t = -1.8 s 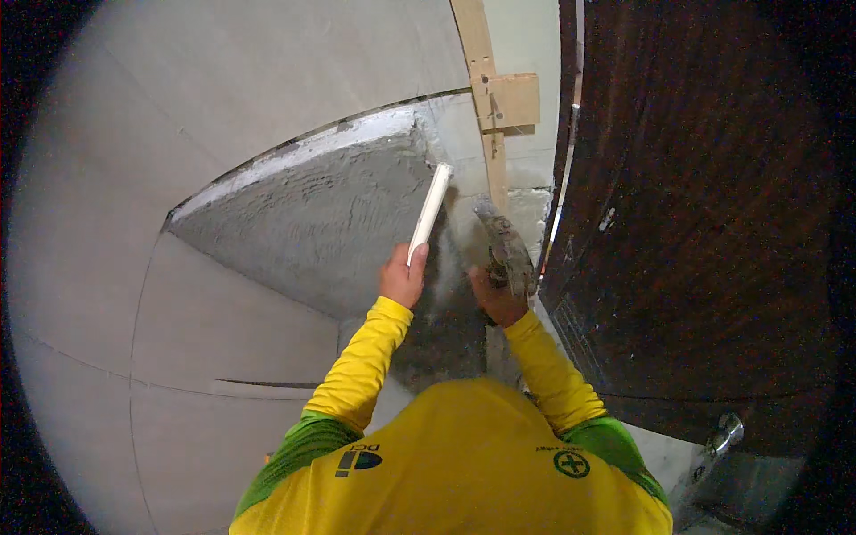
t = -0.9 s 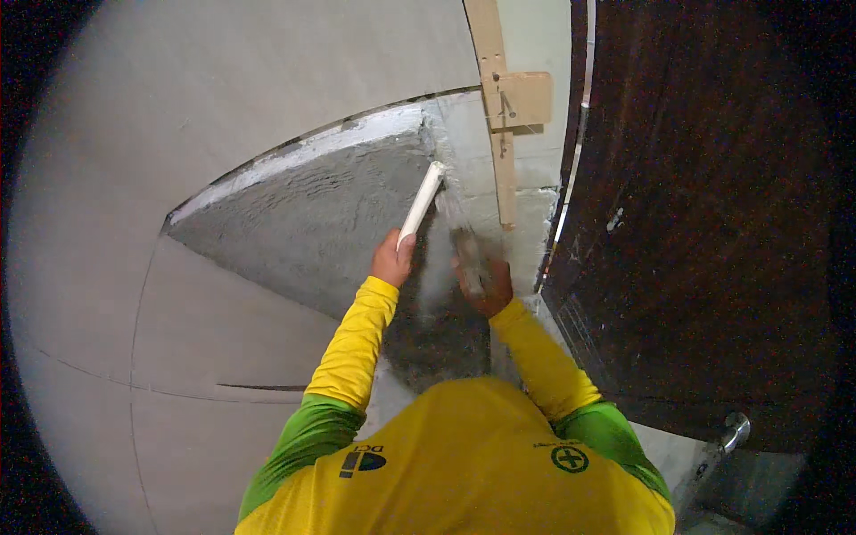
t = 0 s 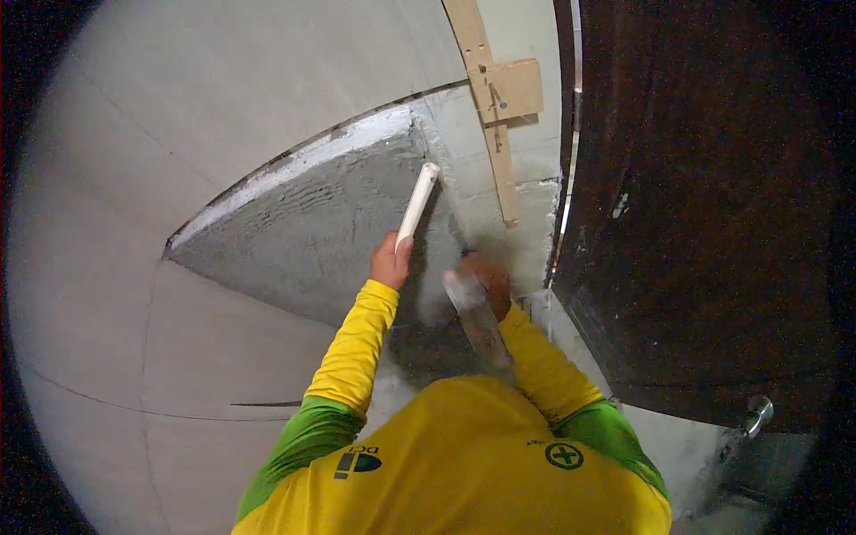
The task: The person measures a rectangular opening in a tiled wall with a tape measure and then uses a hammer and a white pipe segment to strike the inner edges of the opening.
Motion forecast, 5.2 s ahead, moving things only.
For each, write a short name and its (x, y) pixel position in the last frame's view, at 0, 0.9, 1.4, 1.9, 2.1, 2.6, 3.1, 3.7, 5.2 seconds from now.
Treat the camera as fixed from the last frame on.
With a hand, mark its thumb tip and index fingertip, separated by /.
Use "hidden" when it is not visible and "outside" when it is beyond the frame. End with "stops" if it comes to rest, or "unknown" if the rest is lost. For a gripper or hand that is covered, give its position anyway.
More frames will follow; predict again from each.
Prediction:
white pipe segment: (416, 207) (431, 195) (425, 197) (436, 205) (433, 195) (421, 198) (413, 199) (405, 201) (426, 194)
claw hammer: (473, 308) (515, 234) (518, 205) (528, 232) (529, 231) (473, 210) (471, 215) (507, 269) (504, 236)
left hand: (408, 239)/(403, 243) (436, 232)/(427, 247) (432, 230)/(426, 243) (436, 238)/(428, 247) (434, 233)/(423, 241) (420, 230)/(407, 240) (410, 231)/(396, 238) (401, 231)/(387, 238) (431, 223)/(427, 230)
right hand: (448, 289)/(457, 272) (479, 252)/(487, 237) (471, 242)/(480, 245) (489, 248)/(500, 252) (491, 256)/(493, 248) (452, 236)/(462, 229) (455, 248)/(467, 259) (458, 250)/(461, 243) (476, 253)/(476, 239)

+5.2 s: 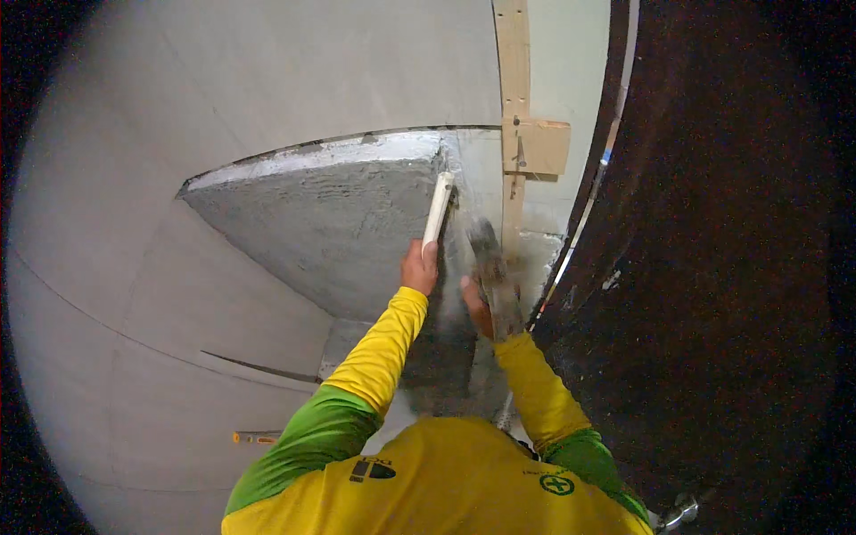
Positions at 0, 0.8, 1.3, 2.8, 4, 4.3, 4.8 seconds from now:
white pipe segment: (436, 215) (441, 216) (459, 221) (440, 215) (443, 216) (448, 214) (427, 216)
claw hammer: (494, 278) (477, 277) (488, 281) (506, 269) (504, 265) (493, 233) (471, 245)
left hand: (432, 244)/(427, 248) (439, 242)/(438, 245) (453, 250)/(448, 256) (435, 246)/(428, 252) (442, 246)/(432, 252) (445, 242)/(431, 248) (426, 244)/(420, 250)
right hand: (463, 286)/(468, 273) (463, 289)/(463, 270) (480, 304)/(482, 295) (469, 270)/(479, 280) (473, 283)/(479, 281) (473, 265)/(480, 269) (449, 277)/(460, 262)

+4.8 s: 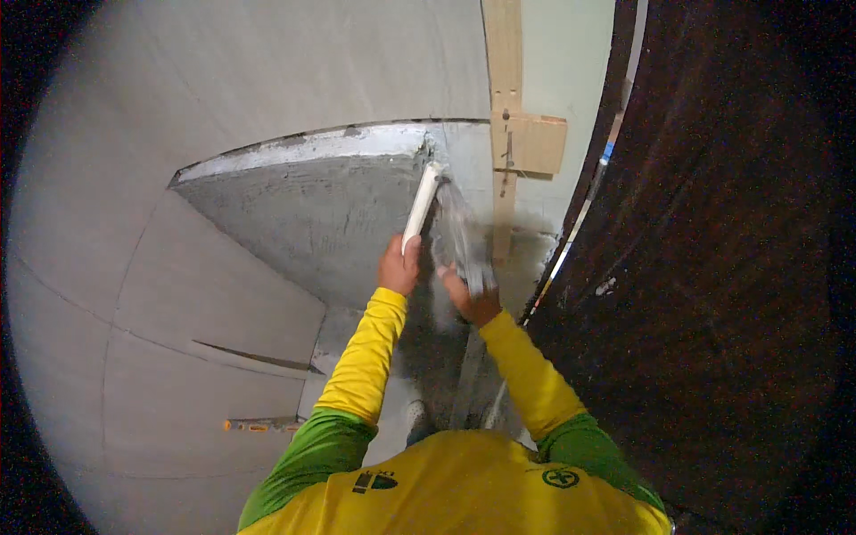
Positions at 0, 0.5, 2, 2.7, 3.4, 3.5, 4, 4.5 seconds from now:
white pipe segment: (419, 210) (432, 202) (449, 210) (445, 199) (427, 246) (425, 243) (425, 238) (421, 237)
claw hammer: (463, 243) (469, 242) (500, 301) (490, 217) (495, 299) (492, 302) (460, 268) (438, 313)
left hand: (415, 239)/(410, 244) (426, 234)/(420, 239) (442, 238)/(434, 240) (435, 231)/(422, 235) (419, 276)/(412, 279) (415, 271)/(407, 275) (412, 262)/(406, 263) (410, 262)/(404, 262)
right hand: (437, 275)/(450, 260) (449, 256)/(462, 239) (469, 323)/(477, 322) (470, 241)/(472, 253) (464, 311)/(473, 300) (459, 313)/(467, 301) (444, 287)/(452, 290) (424, 312)/(433, 302)

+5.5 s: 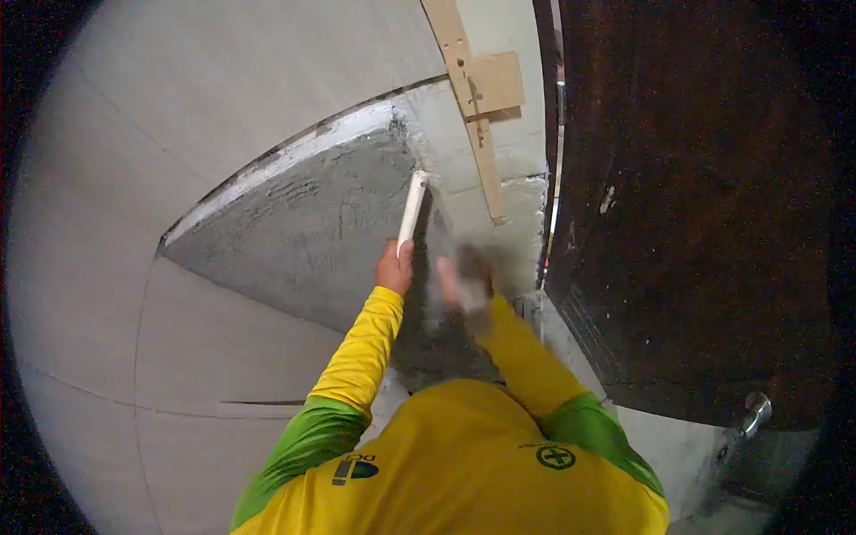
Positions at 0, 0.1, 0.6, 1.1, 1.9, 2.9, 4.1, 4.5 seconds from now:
claw hammer: (472, 286) (438, 235) (451, 236) (454, 243) (458, 232) (487, 264) (450, 212) (462, 215)
left hand: (409, 245)/(402, 249) (404, 235)/(395, 239) (405, 240)/(400, 245) (409, 239)/(405, 247) (416, 234)/(420, 249) (418, 234)/(416, 247) (425, 233)/(425, 245) (424, 229)/(424, 242)
right hand: (440, 266)/(445, 259) (440, 262)/(447, 257) (443, 262)/(452, 254) (432, 255)/(446, 243) (452, 265)/(463, 250) (476, 277)/(486, 279) (454, 246)/(456, 240) (451, 237)/(455, 238)

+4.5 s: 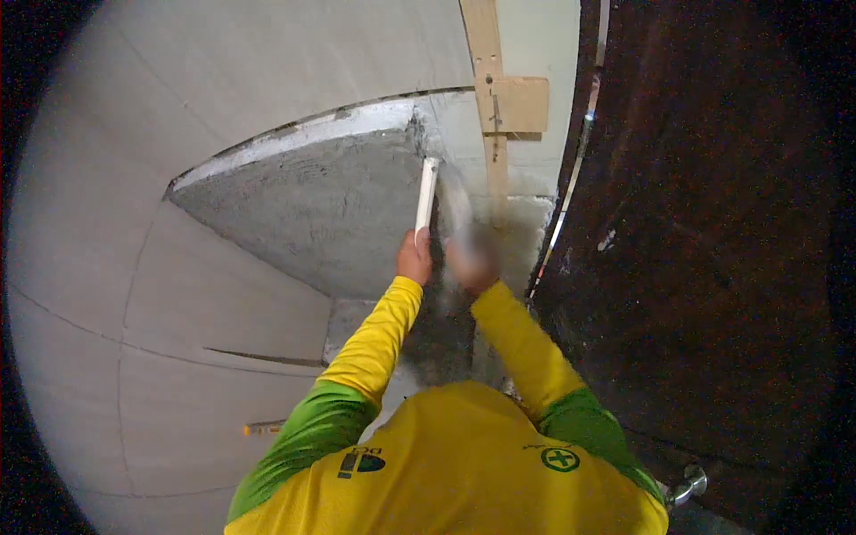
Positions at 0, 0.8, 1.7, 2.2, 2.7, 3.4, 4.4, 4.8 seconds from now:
white pipe segment: (425, 205) (427, 204) (469, 221) (426, 196) stops
claw hammer: (463, 225) (492, 281) (508, 280) (504, 259) (507, 224) (468, 195) (516, 238) (523, 248)
left hand: (425, 228)/(423, 239) (428, 227)/(426, 237) (459, 255)/(454, 258) (429, 228)/(423, 241) (427, 226)/(421, 239) (427, 222)/(421, 234) (430, 224)/(424, 232) (422, 222)/(412, 229)
right hand: (447, 244)/(451, 244) (452, 249)/(458, 247) (482, 295)/(490, 274) (466, 269)/(477, 270) (461, 245)/(464, 255) (452, 236)/(459, 241) (476, 264)/(482, 265) (461, 248)/(466, 251)

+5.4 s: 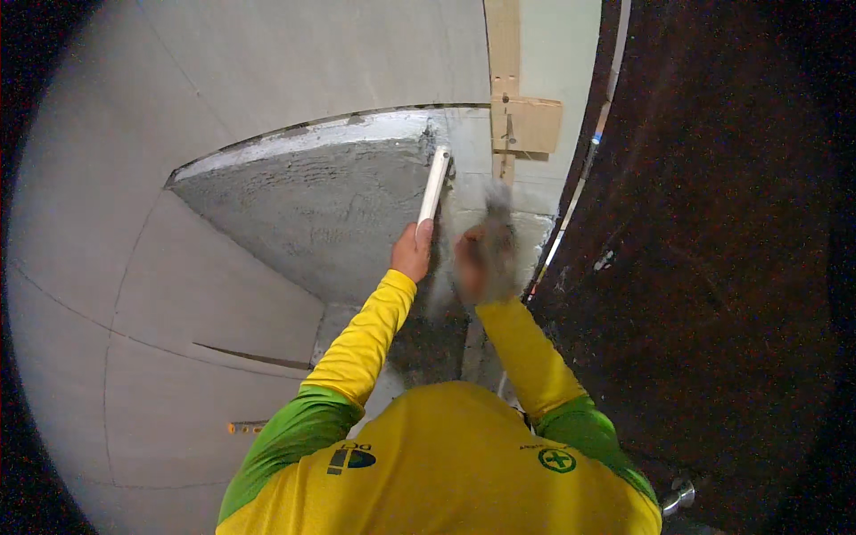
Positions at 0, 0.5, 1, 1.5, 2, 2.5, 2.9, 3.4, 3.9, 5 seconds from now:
white pipe segment: (432, 194) (439, 214) (439, 208) (440, 207) (442, 203) (427, 208) (442, 202) (442, 235) (434, 237) (428, 224)
claw hammer: (498, 243) (503, 258) (475, 244) (469, 215) (507, 246) (463, 218) (469, 204) (502, 284) (496, 285) (451, 251)
left hand: (429, 224)/(425, 236) (437, 243)/(429, 251) (436, 237)/(433, 245) (440, 236)/(436, 242) (438, 234)/(429, 244) (425, 233)/(417, 241) (441, 228)/(434, 237) (435, 268)/(427, 265) (427, 264)/(420, 265) (417, 247)/(412, 250)
right hand: (453, 241)/(460, 240) (474, 286)/(478, 275) (469, 260)/(476, 253) (463, 254)/(469, 250) (475, 285)/(473, 264) (458, 254)/(466, 258) (464, 243)/(471, 242) (480, 315)/(487, 311) (468, 312)/(471, 309) (447, 271)/(453, 272)

